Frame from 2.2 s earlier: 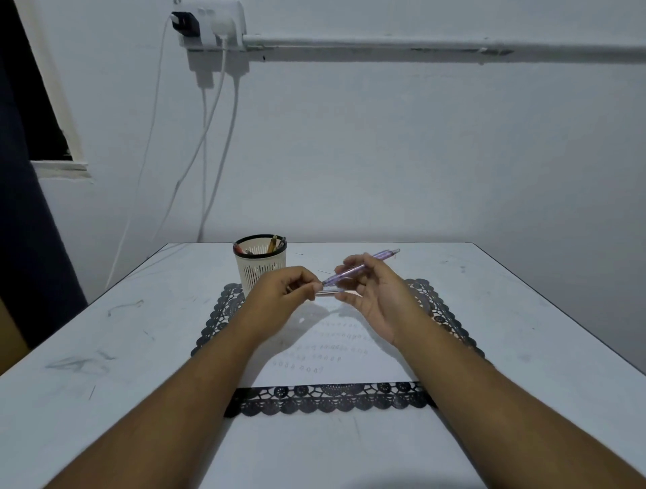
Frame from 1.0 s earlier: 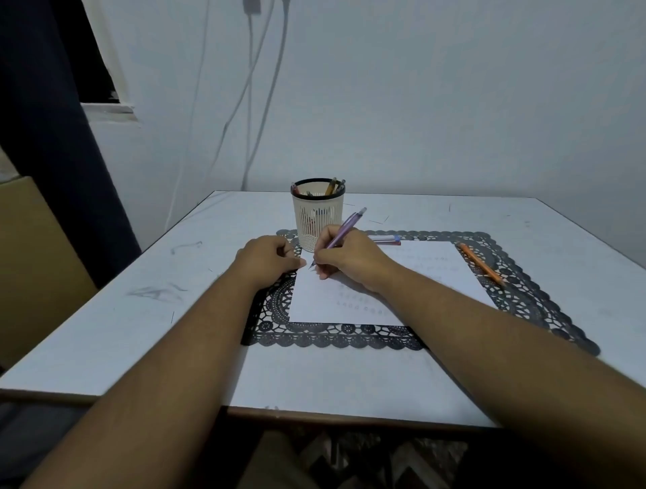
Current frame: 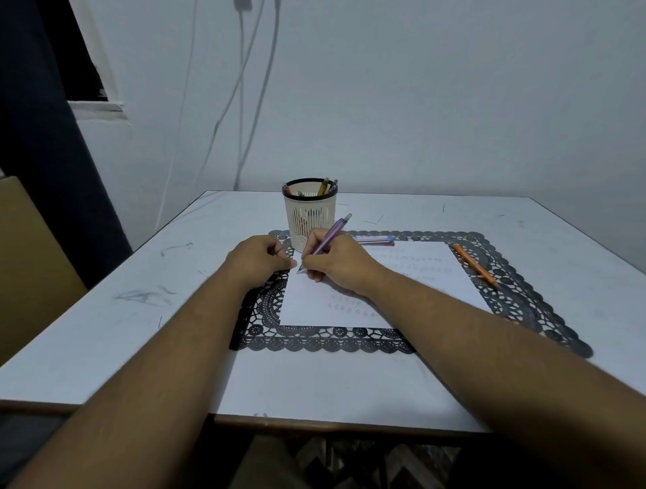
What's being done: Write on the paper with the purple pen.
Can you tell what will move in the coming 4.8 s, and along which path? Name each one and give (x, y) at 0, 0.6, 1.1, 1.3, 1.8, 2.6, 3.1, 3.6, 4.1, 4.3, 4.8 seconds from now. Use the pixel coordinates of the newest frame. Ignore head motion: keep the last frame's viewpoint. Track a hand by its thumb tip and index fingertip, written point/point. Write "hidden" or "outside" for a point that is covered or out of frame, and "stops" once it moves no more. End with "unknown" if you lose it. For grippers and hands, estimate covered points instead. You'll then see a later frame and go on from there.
purple mechanical pen: (326, 241) (332, 240) (331, 241) (334, 240) (336, 240) (337, 240) (342, 239) stops
right hand: (306, 267)/(307, 261) (309, 266)/(315, 261) (309, 264)/(316, 261) (312, 263)/(320, 260) (312, 265)/(321, 261) (313, 263)/(324, 259) (317, 261)/(328, 259) (317, 265)/(326, 262) (322, 258)/(331, 257) stops

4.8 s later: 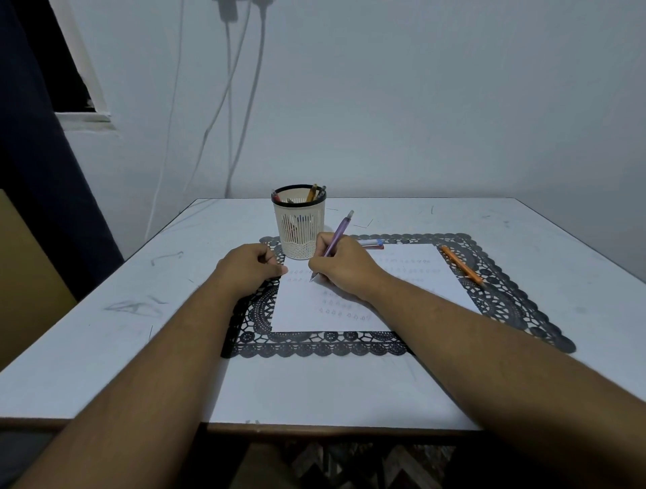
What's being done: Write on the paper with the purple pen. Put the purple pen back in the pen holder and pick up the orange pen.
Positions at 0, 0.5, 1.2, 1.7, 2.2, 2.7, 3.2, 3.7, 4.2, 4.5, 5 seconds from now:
purple mechanical pen: (333, 243) (333, 244) (331, 241) (316, 251) (315, 253) (314, 255) (336, 239) (362, 219) (385, 215) (387, 190) (320, 171)
left hand: (287, 267)/(272, 270) (287, 267)/(271, 270) (287, 268)/(272, 269) (284, 268)/(271, 270) (283, 267)/(272, 269) (282, 268)/(271, 270) (287, 267)/(271, 269) (286, 268)/(269, 271) (298, 242)/(255, 203) (331, 235)/(268, 197) (318, 242)/(273, 204)
right hand: (312, 265)/(320, 263) (312, 264)/(321, 263) (308, 263)/(313, 260) (296, 274)/(298, 270) (293, 274)/(300, 273) (292, 276)/(299, 273) (311, 256)/(315, 253) (334, 224)/(340, 232) (384, 216)/(368, 211) (386, 186)/(383, 185) (320, 158)/(321, 177)

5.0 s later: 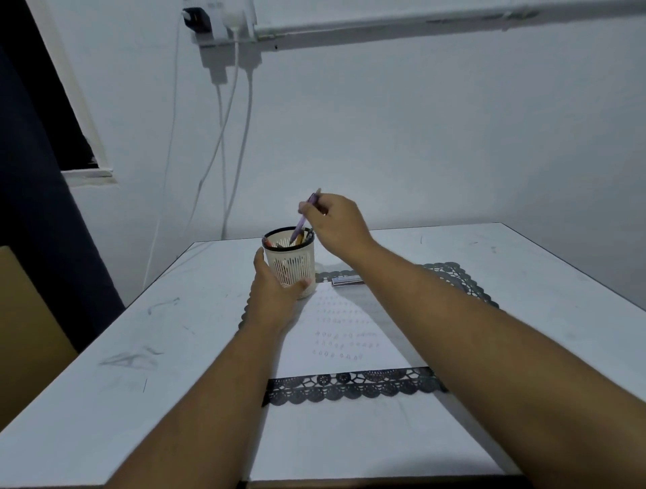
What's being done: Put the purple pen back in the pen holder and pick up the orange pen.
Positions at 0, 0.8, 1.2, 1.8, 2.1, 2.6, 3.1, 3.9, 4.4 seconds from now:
purple mechanical pen: (305, 216) (297, 238) stops
orange mechanical pen: (449, 297) (449, 297) (449, 297) (455, 297) (385, 275) (363, 316) (355, 316) stops
left hand: (309, 281)/(264, 247) (294, 252)/(267, 229) (352, 305)/(335, 321) (353, 308)/(339, 324) (350, 298)/(348, 299) (346, 314)/(351, 314) (342, 311)/(343, 312) stops
right hand: (304, 203)/(307, 220) (344, 249)/(356, 262) (363, 300)/(378, 313) (439, 283)/(464, 300) (389, 273)/(397, 280) (379, 301)/(373, 302) (384, 313)/(383, 312) (390, 310)/(392, 313) (377, 306)/(379, 309)

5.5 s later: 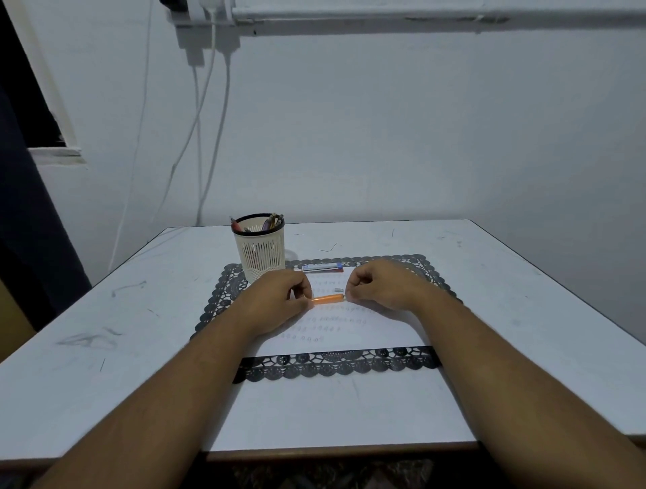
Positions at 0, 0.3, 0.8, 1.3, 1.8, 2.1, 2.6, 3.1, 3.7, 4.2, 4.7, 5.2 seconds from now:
clear lead case with blue cap: (322, 266) (322, 266) (322, 266) (322, 266) (322, 266) (318, 265) (312, 260) (312, 256) (312, 255) (307, 253) (304, 255) (303, 251)
left hand: (308, 298)/(309, 300) (308, 299)/(309, 300) (304, 299)/(306, 301) (314, 305)/(316, 303) (307, 304)/(313, 305) (319, 303)/(321, 300) (311, 275)/(311, 249) (306, 265)/(306, 252) (305, 261)/(307, 250) (308, 262)/(310, 244) (308, 262)/(312, 247) (313, 255)/(312, 248)
right hand: (352, 294)/(352, 297) (350, 293)/(350, 296) (358, 289)/(357, 292) (341, 297)/(344, 298) (349, 260)/(346, 257) (331, 269)/(329, 267) (329, 254)/(327, 254) (327, 255)/(321, 255) (327, 253)/(324, 256) (322, 268)/(318, 269) (324, 260)/(319, 263) (320, 261)/(315, 263)

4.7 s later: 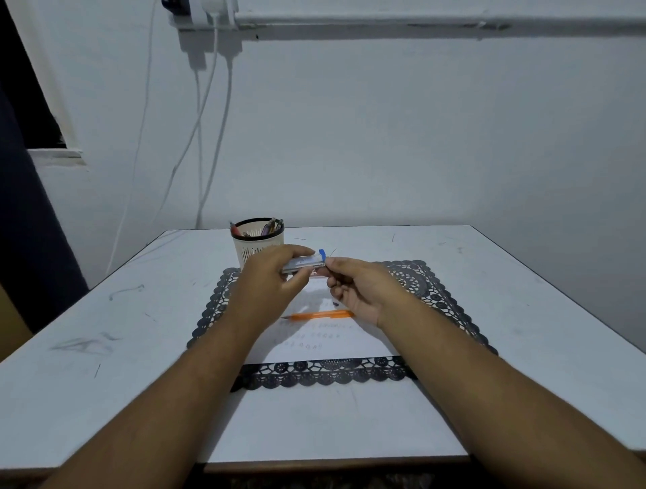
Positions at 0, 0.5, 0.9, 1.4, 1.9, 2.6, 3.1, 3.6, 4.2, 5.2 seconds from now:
left hand: (307, 267)/(312, 252) (313, 261)/(312, 254) (308, 273)/(303, 259) (306, 275)/(302, 268) (311, 281)/(310, 273) (314, 281)/(313, 271) (316, 282)/(314, 272) (315, 281)/(313, 272) (316, 281)/(313, 271) (316, 279)/(315, 267)
right hand: (324, 265)/(319, 268) (320, 267)/(315, 268) (327, 263)/(329, 264) (327, 261)/(334, 265) (331, 254)/(335, 254) (332, 255)/(332, 252) (331, 252)/(331, 254) (333, 253)/(329, 247) (333, 255)/(329, 249) (342, 243)/(340, 244)

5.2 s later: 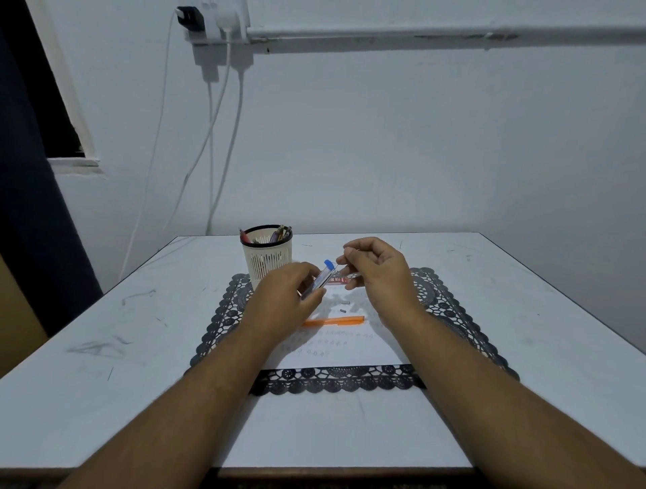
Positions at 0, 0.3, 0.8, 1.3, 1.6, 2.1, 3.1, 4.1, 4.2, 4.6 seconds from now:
orange mechanical pen: (328, 322) (328, 322) (328, 322) (328, 322) (328, 322) (335, 319) (326, 282) stops
clear lead case with blue cap: (320, 278) (319, 280) (319, 272) (337, 266) (341, 275) stops
left hand: (323, 286)/(322, 274) (324, 288)/(324, 258) (322, 276)/(319, 255) (327, 266)/(327, 274) (336, 273)/(329, 278) (339, 306)/(336, 301) (323, 285)/(324, 288) stops
right hand: (349, 252)/(347, 252) (357, 243)/(353, 247) (388, 245)/(386, 248) (390, 248)/(387, 243) (389, 249)/(388, 246) (383, 252)/(383, 250) (376, 242)/(378, 242) stops

